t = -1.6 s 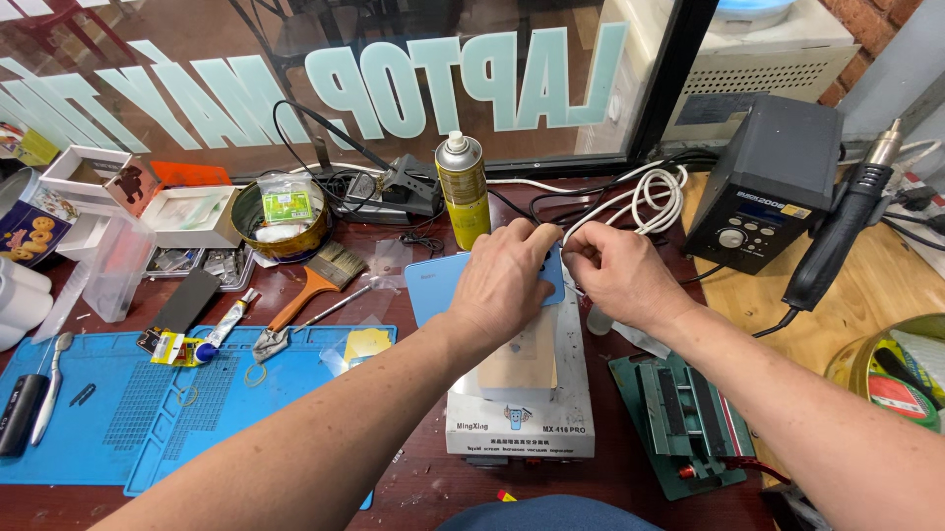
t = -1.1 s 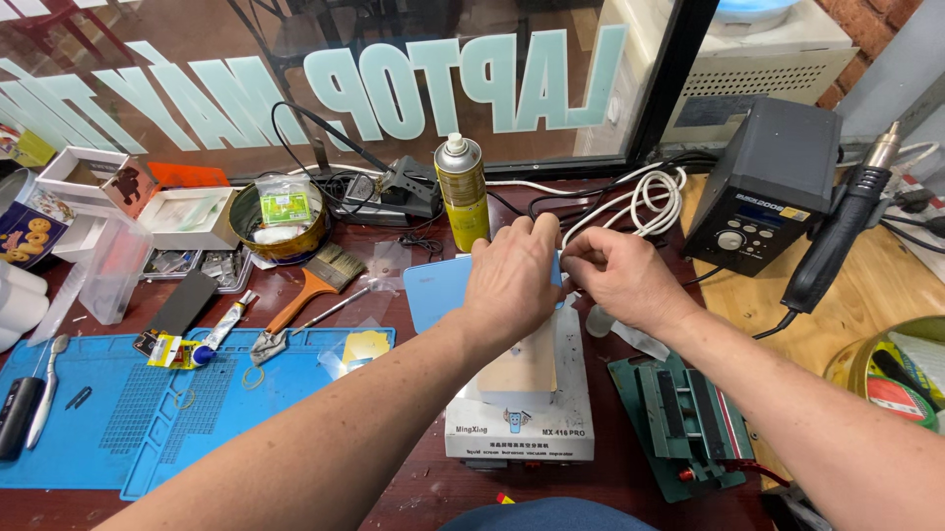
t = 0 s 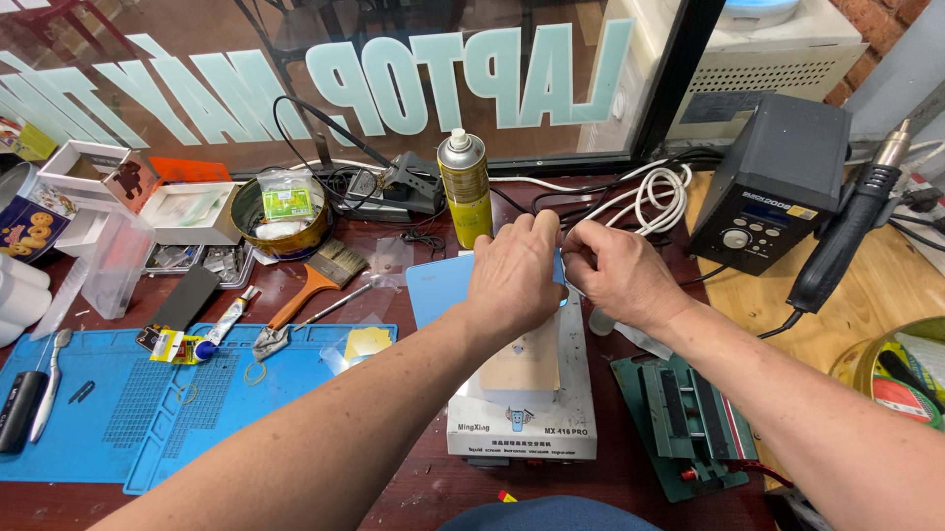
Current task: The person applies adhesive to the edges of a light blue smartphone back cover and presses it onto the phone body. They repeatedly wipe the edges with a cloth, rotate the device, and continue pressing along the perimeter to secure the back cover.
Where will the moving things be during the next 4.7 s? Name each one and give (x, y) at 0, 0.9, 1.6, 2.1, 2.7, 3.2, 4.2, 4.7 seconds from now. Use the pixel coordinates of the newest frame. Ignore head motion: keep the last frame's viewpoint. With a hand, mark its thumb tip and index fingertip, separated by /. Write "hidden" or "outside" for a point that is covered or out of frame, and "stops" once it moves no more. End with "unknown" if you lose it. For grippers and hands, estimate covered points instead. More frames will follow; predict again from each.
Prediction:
left hand: (556, 290)/(549, 244) (558, 291)/(549, 246) (555, 290)/(546, 248) (557, 295)/(548, 250) (554, 311)/(557, 242) stops
right hand: (565, 258)/(570, 255) (565, 264)/(569, 266) (568, 277)/(571, 274) (567, 268)/(571, 267) (573, 272)/(565, 273) stops

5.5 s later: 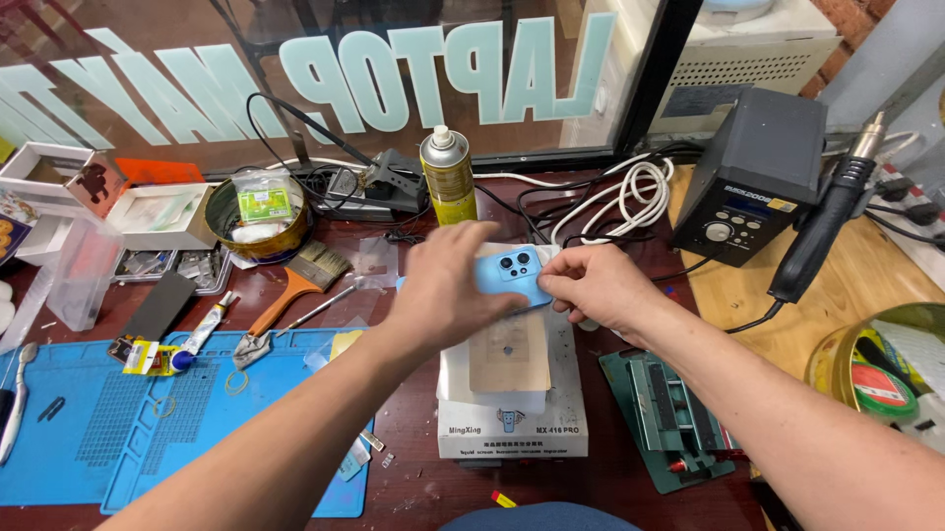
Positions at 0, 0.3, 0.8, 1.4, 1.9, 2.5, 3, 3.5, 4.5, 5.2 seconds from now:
light blue smartphone: (490, 279) (480, 284) (492, 253) (521, 237) (511, 253) (506, 257) (488, 286) (493, 295) (497, 214) (475, 251)
left hand: (510, 301)/(486, 230) (427, 291)/(417, 301) (438, 199)/(452, 221) (474, 191)/(561, 231) (495, 210)/(546, 256) (502, 229)/(536, 248) (480, 221)/(532, 277) (495, 234)/(538, 289) (519, 241)/(478, 189) (513, 284)/(465, 217)
right hand: (540, 283)/(539, 288) (547, 280)/(547, 284) (562, 274)/(561, 270) (548, 231)/(538, 232) (537, 206)/(541, 201) (546, 192)/(547, 189) (535, 247)/(539, 231) (536, 233)/(540, 223) (527, 212)/(530, 213) (527, 286)/(530, 276)

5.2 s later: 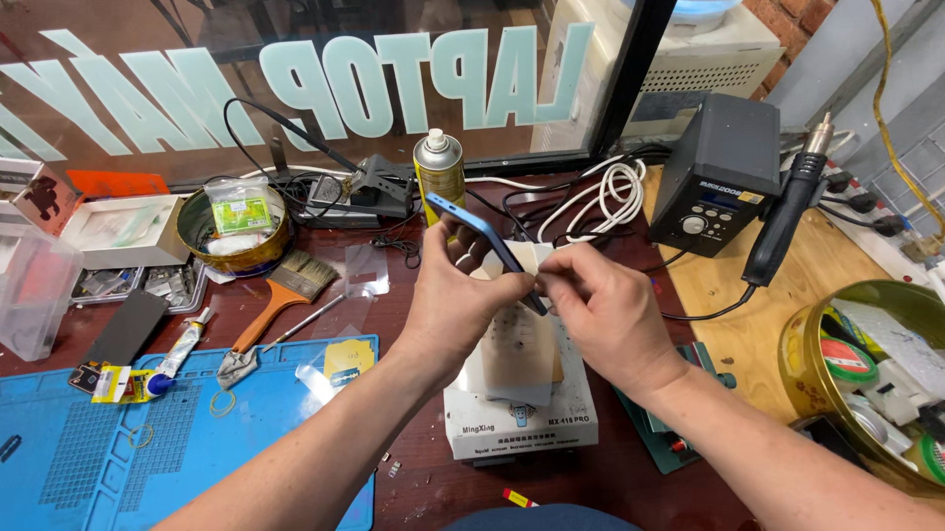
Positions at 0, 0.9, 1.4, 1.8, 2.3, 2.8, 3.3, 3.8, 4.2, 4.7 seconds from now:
light blue smartphone: (490, 248) (489, 310) (488, 317) (492, 319) (491, 322) (483, 265) (499, 226) (489, 230) (484, 231) (477, 233)
small translucent squeeze bottle: (587, 304) (587, 304) (587, 304) (587, 304) (587, 304) (587, 304) (587, 304) (594, 298) (628, 241) (584, 230)
left hand: (532, 278)/(474, 216) (437, 242)/(488, 263) (446, 280)/(472, 280) (447, 273)/(475, 280) (455, 282)/(490, 290) (449, 206)/(472, 225) (511, 187)/(428, 165) (481, 177)/(412, 177) (467, 176)/(406, 191) (457, 179)/(404, 199)
right hand: (545, 279)/(547, 269) (548, 330)/(544, 323) (546, 325)/(535, 333) (551, 323)/(538, 330) (544, 325)/(551, 331) (544, 322)/(539, 269) (579, 291)/(571, 242) (588, 316)/(600, 279) (629, 246)/(629, 204) (582, 241)/(570, 211)

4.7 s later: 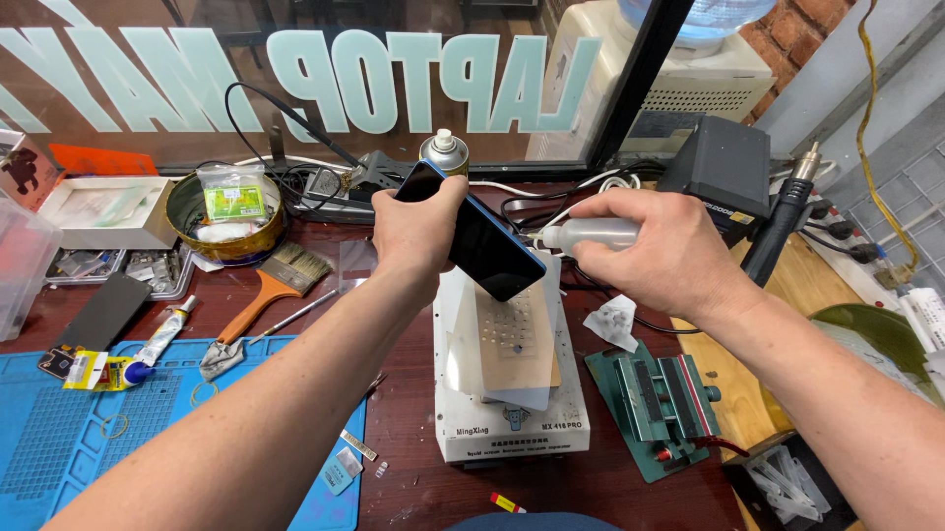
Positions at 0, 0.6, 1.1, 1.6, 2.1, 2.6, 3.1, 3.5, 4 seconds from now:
light blue smartphone: (478, 236) (480, 237) (486, 223) (523, 213) (515, 243) (523, 248) (521, 250) (522, 249) (530, 249)
small translucent squeeze bottle: (594, 236) (589, 238) (664, 236) (591, 316) (582, 313) (590, 310) (602, 307) stops
left hand: (464, 181)/(407, 197) (465, 183)/(408, 199) (477, 170)/(412, 166) (553, 216)/(486, 136) (530, 265)/(505, 185) (535, 269)/(510, 181) stops
right hand: (584, 249)/(573, 219) (585, 250)/(572, 225) (667, 233)/(648, 208) (578, 326)/(592, 297) (581, 326)/(587, 291) (540, 316)/(548, 296) (538, 310)/(544, 308) stops

